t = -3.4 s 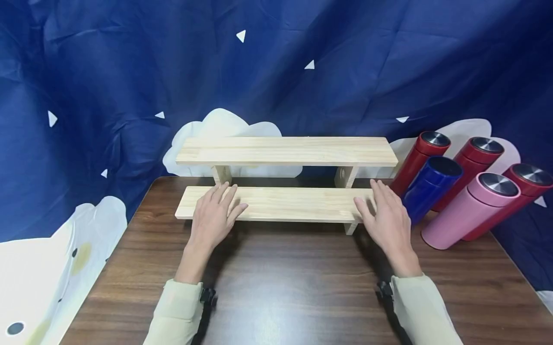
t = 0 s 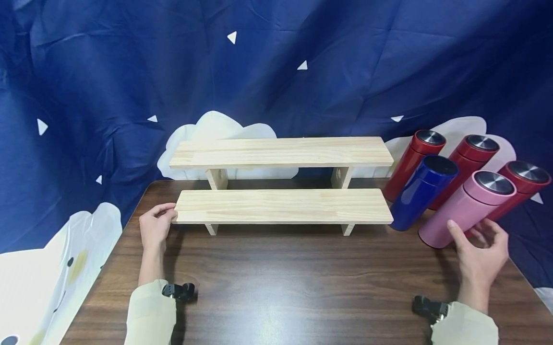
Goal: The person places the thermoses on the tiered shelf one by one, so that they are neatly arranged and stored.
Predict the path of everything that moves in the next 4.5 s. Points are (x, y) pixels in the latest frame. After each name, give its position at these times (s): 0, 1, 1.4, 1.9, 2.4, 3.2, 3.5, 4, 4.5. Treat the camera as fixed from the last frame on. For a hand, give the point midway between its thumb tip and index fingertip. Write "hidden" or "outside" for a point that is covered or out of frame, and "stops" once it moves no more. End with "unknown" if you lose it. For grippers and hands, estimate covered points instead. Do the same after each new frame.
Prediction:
pink thermos: (465, 209) (466, 209) (466, 208) (473, 204) (485, 194) (482, 186) (476, 180) (466, 171) (445, 160)
right hand: (470, 221) (455, 227) (453, 226) (459, 222) (467, 217) (466, 206) (458, 201) (445, 194) (418, 185)

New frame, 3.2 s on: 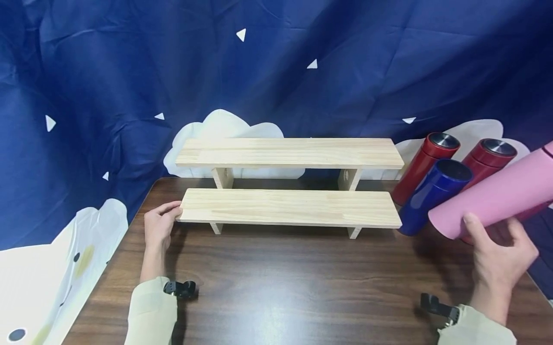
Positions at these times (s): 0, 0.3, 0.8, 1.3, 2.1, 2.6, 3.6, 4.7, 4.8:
pink thermos: (499, 193) (494, 187) (484, 177) (461, 164) (405, 147) (369, 137) (329, 112) (284, 103) (281, 103)
right hand: (481, 212) (472, 207) (459, 200) (430, 190) (382, 173) (354, 163) (322, 140) (286, 125) (284, 124)

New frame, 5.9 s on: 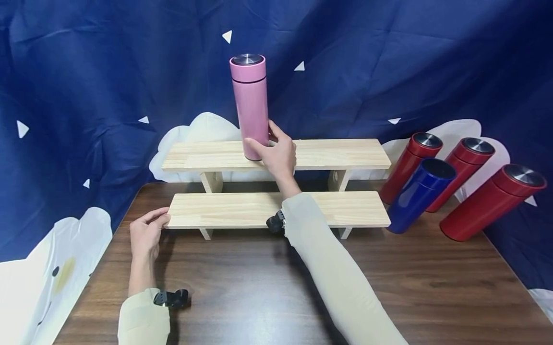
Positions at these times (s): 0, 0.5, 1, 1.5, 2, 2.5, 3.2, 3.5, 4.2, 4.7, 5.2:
right hand: (263, 127) (264, 128) (283, 131) (318, 127) (351, 129) (381, 135) (440, 142) (450, 147) (459, 163) (449, 180) (435, 194)

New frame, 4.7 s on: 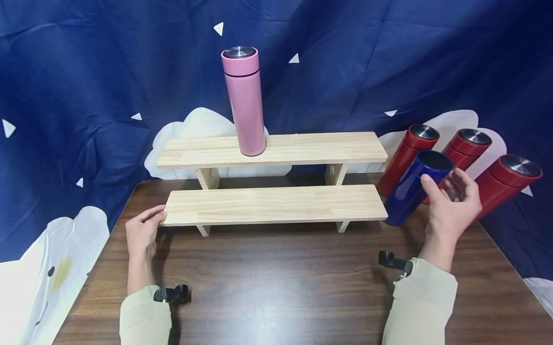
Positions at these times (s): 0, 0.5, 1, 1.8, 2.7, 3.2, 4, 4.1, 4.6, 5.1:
blue thermos: (416, 188) (416, 188) (416, 188) (418, 187) (417, 187) (417, 185) (437, 176) (439, 173) (436, 167) (425, 158)
right hand: (445, 172) (432, 187) (420, 196) (412, 205) (412, 203) (412, 202) (420, 196) (421, 194) (417, 185) (404, 176)

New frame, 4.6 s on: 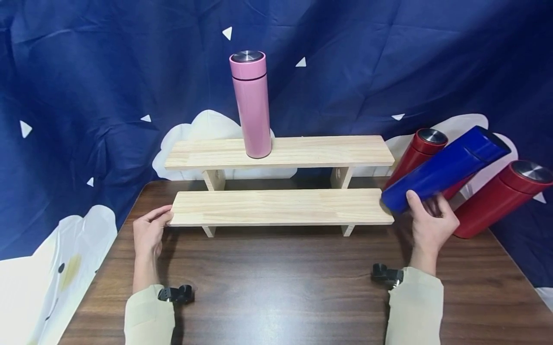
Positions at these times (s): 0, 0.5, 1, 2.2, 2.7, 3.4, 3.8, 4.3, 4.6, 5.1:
blue thermos: (444, 172) (434, 162) (419, 152) (371, 114) (348, 105) (322, 102) (311, 102) (306, 103) stops
right hand: (425, 189) (411, 180) (396, 170) (356, 136) (340, 128) (321, 125) (313, 124) (310, 123) (309, 124) (319, 123)

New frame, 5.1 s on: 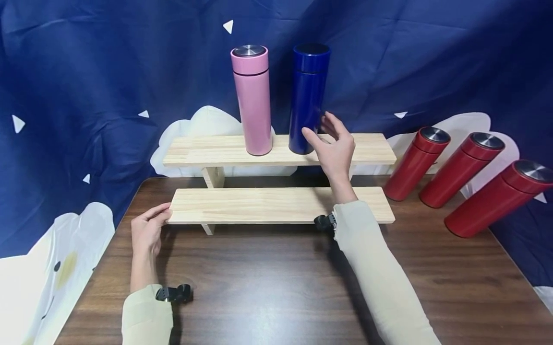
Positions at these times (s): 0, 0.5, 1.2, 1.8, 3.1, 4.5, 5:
red thermos: (416, 163) (416, 163) (416, 163) (416, 163) (416, 163) (426, 157) (433, 156)
right hand: (321, 121) (362, 133) (414, 154) (427, 179) (415, 177) stops

